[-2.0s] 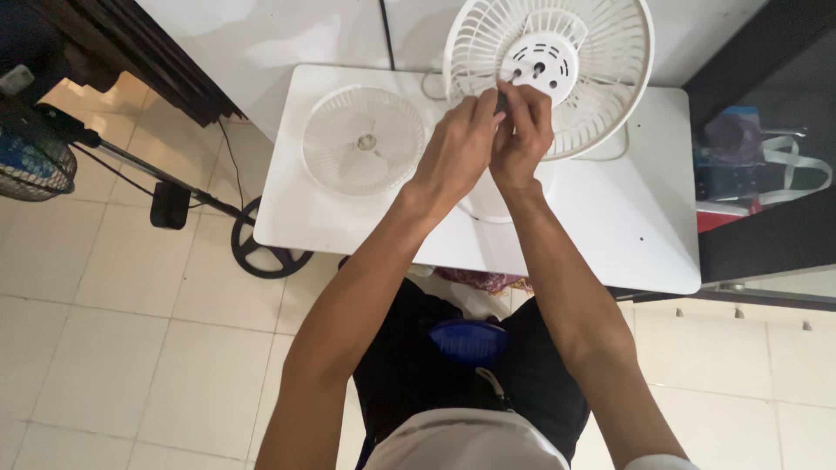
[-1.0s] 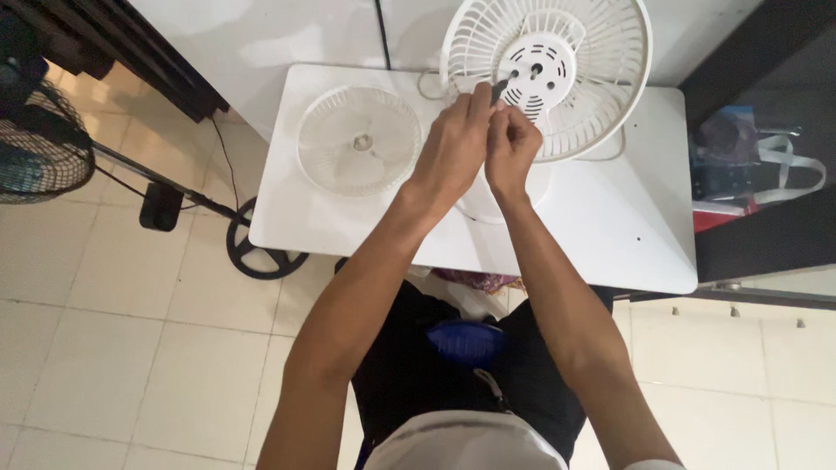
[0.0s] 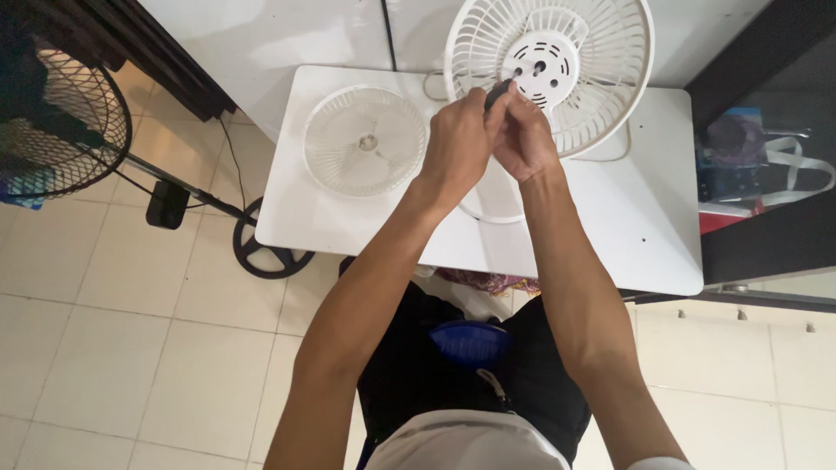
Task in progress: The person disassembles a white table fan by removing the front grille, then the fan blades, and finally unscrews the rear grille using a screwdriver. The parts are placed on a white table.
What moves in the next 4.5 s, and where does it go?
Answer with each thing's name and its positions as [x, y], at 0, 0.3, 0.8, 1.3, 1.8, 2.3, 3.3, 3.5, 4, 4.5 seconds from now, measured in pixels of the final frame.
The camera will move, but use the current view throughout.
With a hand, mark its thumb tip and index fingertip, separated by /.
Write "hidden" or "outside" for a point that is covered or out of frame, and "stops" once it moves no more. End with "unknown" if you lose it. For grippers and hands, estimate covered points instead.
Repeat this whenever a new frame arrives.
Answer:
left hand: [507, 98]/[488, 114] [499, 109]/[491, 89] [499, 102]/[485, 96] [505, 103]/[482, 108] [501, 118]/[493, 108] [504, 109]/[489, 109] [502, 108]/[484, 105] [501, 110]/[481, 112] stops

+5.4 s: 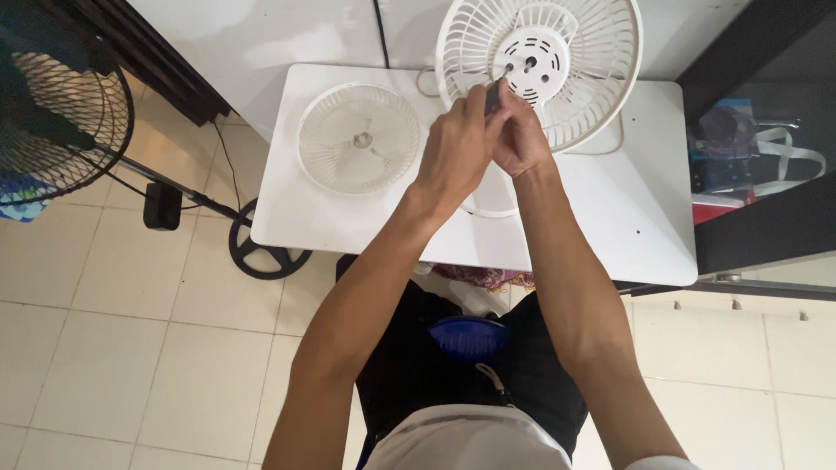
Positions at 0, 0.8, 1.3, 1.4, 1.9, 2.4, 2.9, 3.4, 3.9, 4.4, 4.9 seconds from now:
left hand: [503, 115]/[483, 96] [497, 111]/[482, 99] [493, 109]/[483, 89] [498, 109]/[485, 99] [496, 108]/[487, 81] [498, 112]/[492, 88] [504, 106]/[484, 101] [502, 103]/[487, 92] [499, 106]/[491, 86] [501, 108]/[494, 79] [498, 113]/[493, 87]

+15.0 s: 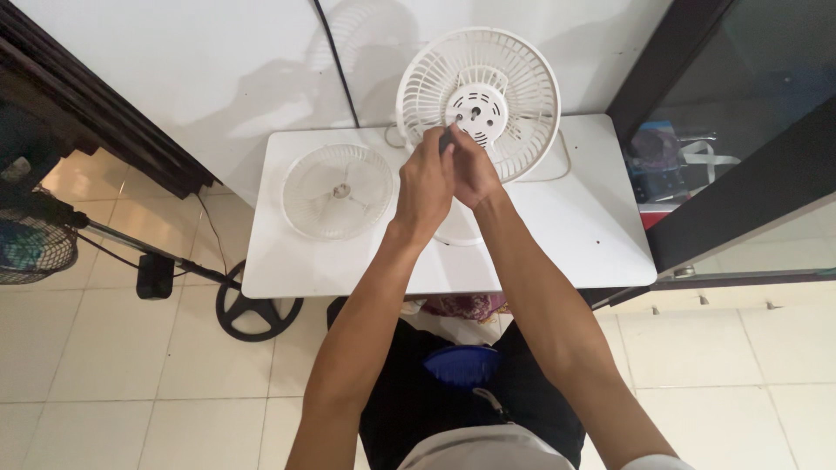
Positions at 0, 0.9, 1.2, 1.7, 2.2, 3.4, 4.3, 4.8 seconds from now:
left hand: [449, 148]/[443, 129] [454, 144]/[439, 125] [456, 146]/[443, 136] [451, 148]/[444, 127] [456, 143]/[447, 123] [444, 127]/[436, 113] [440, 141]/[430, 124] [435, 152]/[427, 136]

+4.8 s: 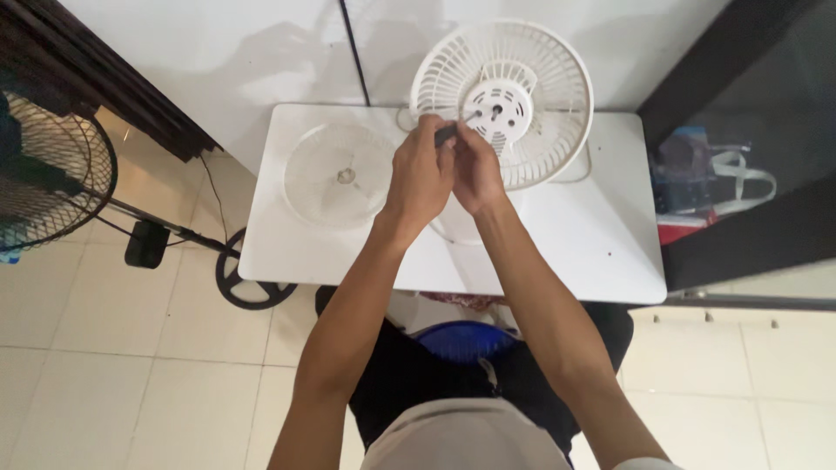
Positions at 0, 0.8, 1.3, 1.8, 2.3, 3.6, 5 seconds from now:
left hand: [448, 139]/[442, 121] [456, 146]/[450, 126] [457, 148]/[447, 123] [462, 148]/[446, 123] stops
right hand: [464, 123]/[446, 125] [470, 122]/[452, 126] [472, 121]/[458, 126] [472, 117]/[454, 128] [474, 117]/[451, 126] stops

